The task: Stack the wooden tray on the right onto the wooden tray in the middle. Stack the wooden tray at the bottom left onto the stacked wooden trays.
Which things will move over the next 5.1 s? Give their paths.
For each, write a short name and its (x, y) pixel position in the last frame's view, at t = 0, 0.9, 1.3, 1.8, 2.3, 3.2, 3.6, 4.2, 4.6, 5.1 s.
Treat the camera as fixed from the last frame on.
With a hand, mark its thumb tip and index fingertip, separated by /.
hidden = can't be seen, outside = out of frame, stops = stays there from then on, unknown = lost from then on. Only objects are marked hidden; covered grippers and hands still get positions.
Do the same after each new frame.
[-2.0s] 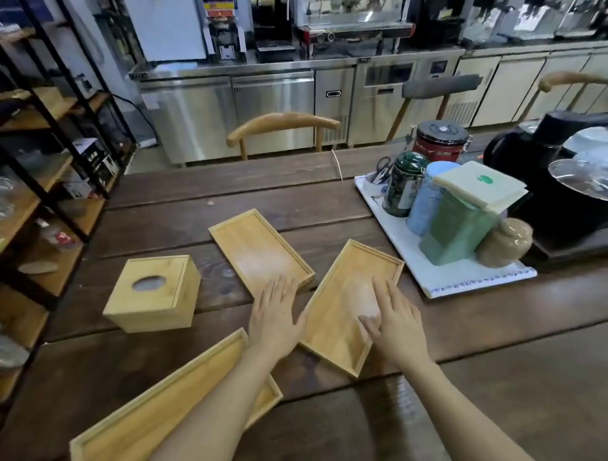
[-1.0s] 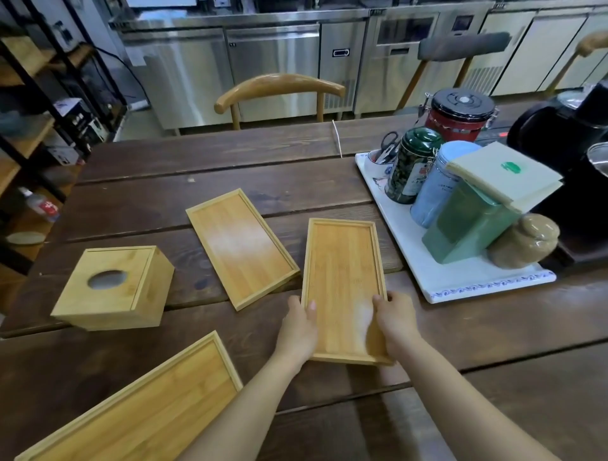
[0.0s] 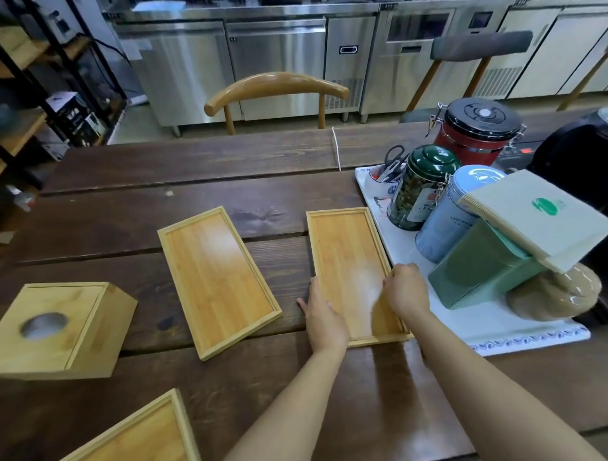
wooden tray: (218, 279) (223, 282) (293, 252) (358, 269) (355, 271) (360, 274) stops
wooden tray: (138, 439) (138, 439) (138, 439) (138, 439) (138, 439) outside (149, 458) (151, 342) (286, 238) (367, 249)
left hand: (322, 305)/(314, 274) (201, 307)/(196, 308) (264, 278)/(268, 267) (330, 289)/(316, 271) (332, 290)/(319, 271) outside outside outside (271, 315)/(233, 285) (336, 274)/(322, 248)
right hand: (395, 277)/(396, 279) (255, 281)/(268, 274) (335, 260)/(333, 270) (405, 284)/(404, 297) (404, 285)/(406, 290) (130, 436)/(171, 368) (143, 416)/(182, 364) (195, 331)/(189, 327) (326, 276)/(316, 290) (407, 271)/(415, 298)

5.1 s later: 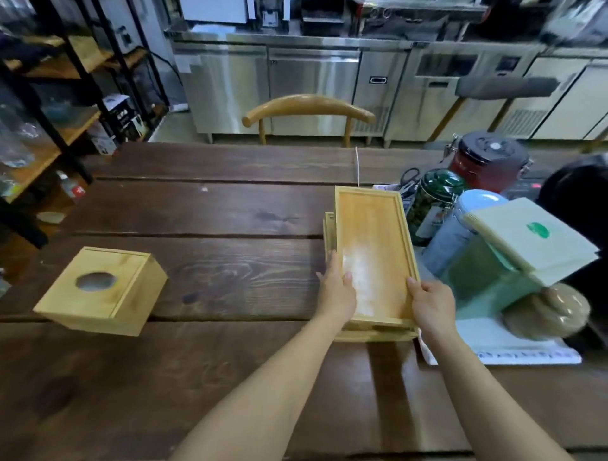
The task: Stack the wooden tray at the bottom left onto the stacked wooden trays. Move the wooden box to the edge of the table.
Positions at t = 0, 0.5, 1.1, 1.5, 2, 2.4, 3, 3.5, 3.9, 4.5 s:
wooden tray: (376, 257) (367, 270) (370, 273) (369, 273) (370, 273) (371, 274) (371, 273) stops
left hand: (346, 271)/(336, 248) (341, 285)/(331, 261) (345, 256)/(332, 246) (342, 256)/(329, 246) (342, 260)/(328, 249) (344, 262)/(328, 250) (345, 260)/(328, 248) (310, 256)/(301, 252) (126, 247)/(111, 236) (61, 287)/(70, 296)
right hand: (410, 277)/(415, 300) (404, 286)/(410, 310) (394, 258)/(392, 252) (390, 255)/(387, 245) (388, 257)/(384, 246) (388, 255)/(382, 247) (394, 260)/(385, 247) (378, 240)/(389, 233) (227, 249)/(244, 231) (112, 283)/(128, 258)

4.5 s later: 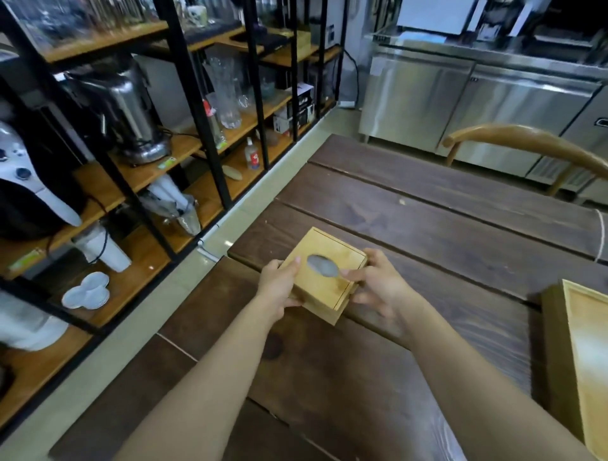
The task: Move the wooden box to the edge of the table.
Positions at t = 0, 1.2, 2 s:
wooden tissue box: (322, 274) (98, 420) (96, 429)
left hand: (298, 258)/(293, 265) (82, 375)/(65, 387) (77, 387)/(69, 400)
right hand: (340, 274)/(352, 253) (111, 407)/(149, 369) (113, 409)/(158, 374)

